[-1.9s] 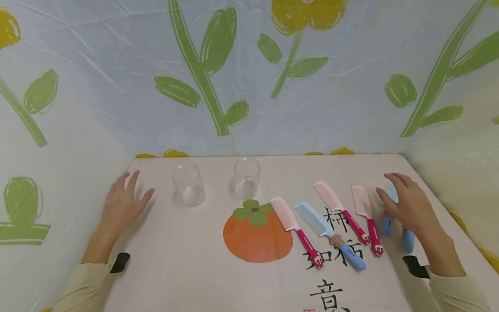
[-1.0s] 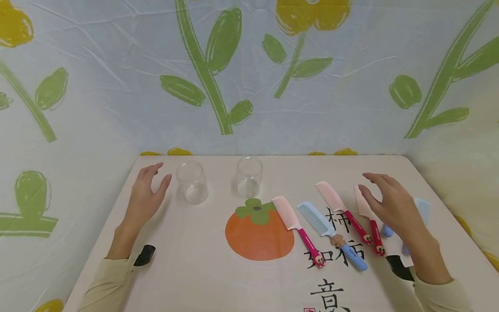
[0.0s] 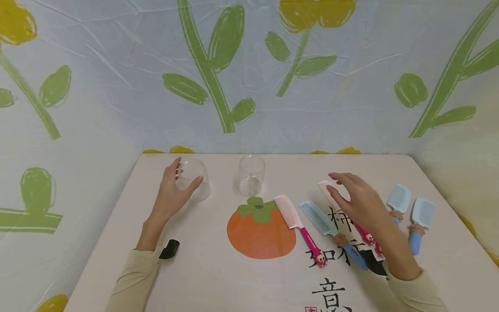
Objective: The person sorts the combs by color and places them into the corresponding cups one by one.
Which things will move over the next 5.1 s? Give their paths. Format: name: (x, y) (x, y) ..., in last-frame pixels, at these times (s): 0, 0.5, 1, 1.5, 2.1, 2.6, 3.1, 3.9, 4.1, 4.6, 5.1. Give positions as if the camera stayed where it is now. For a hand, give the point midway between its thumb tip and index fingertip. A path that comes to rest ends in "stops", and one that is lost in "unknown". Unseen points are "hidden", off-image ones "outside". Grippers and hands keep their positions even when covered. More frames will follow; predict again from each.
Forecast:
pink comb with magenta handle: (301, 226) (301, 226) (301, 226) (301, 226) (300, 226) (301, 226) (300, 218) (297, 200) (296, 196) (289, 184) (280, 177)
left hand: (198, 168) (200, 174) (201, 178) stops
right hand: (338, 184) (321, 190) (306, 201) (303, 216) (303, 219) (303, 221) (304, 216) (304, 201) (304, 198) (297, 187) (288, 179)

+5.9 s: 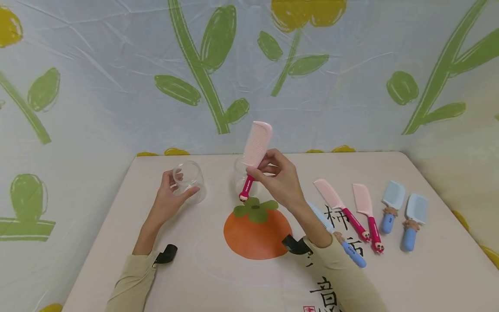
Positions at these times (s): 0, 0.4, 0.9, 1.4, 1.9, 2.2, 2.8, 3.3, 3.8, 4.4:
pink comb with magenta handle: (253, 163) (246, 156) (233, 151) (224, 144) (212, 141) (205, 143) (188, 156) (181, 164) (179, 171) (180, 171)
right hand: (261, 166) (252, 159) (241, 152) (230, 145) (218, 142) (211, 145) (198, 157) (190, 166) (189, 171) (190, 171)

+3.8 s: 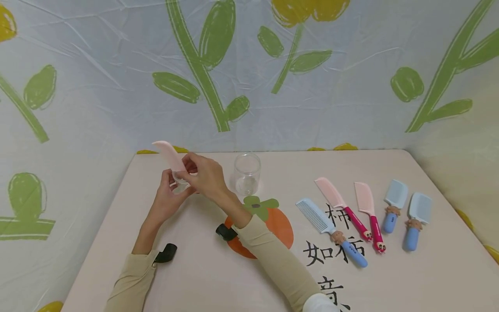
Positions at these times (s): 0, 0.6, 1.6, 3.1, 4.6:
pink comb with magenta handle: (179, 169) (179, 169) (190, 168) stops
right hand: (188, 170) (189, 170) (206, 169) (233, 180) (299, 193)

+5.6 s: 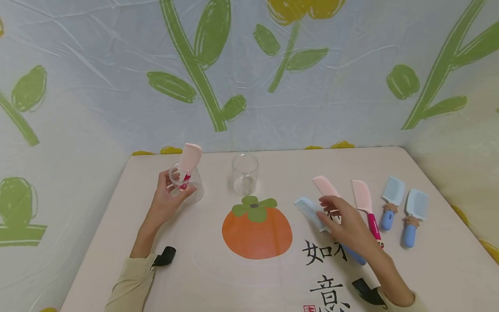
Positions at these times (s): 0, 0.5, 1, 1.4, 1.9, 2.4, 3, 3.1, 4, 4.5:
pink wide-tooth comb with magenta handle: (337, 198) (337, 198) (337, 198) (337, 198) (337, 198) (337, 198) (342, 204) (342, 204) (342, 204) (338, 186)
right hand: (327, 208) (334, 218) (332, 220) (331, 221) (339, 217) (357, 212) (356, 211) (355, 210) (354, 213) (348, 195)

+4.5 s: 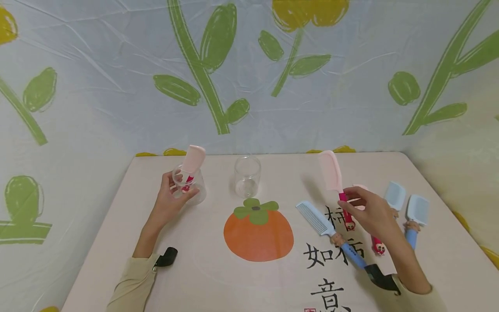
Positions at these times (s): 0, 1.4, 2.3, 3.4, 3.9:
pink wide-tooth comb with magenta handle: (339, 189) (302, 159) (262, 153) (221, 149) (212, 147)
right hand: (349, 199) (312, 171) (270, 167) (230, 162) (219, 159)

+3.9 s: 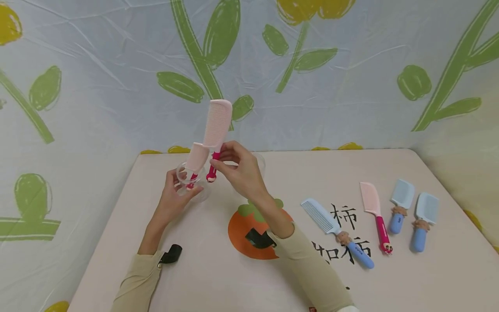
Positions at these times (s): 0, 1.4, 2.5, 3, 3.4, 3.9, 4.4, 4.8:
pink wide-tooth comb with magenta handle: (216, 145) (195, 142) (192, 157) (192, 166) stops
right hand: (222, 157) (203, 152) (201, 161) (206, 163) (210, 168) (218, 173) (229, 175) (238, 173)

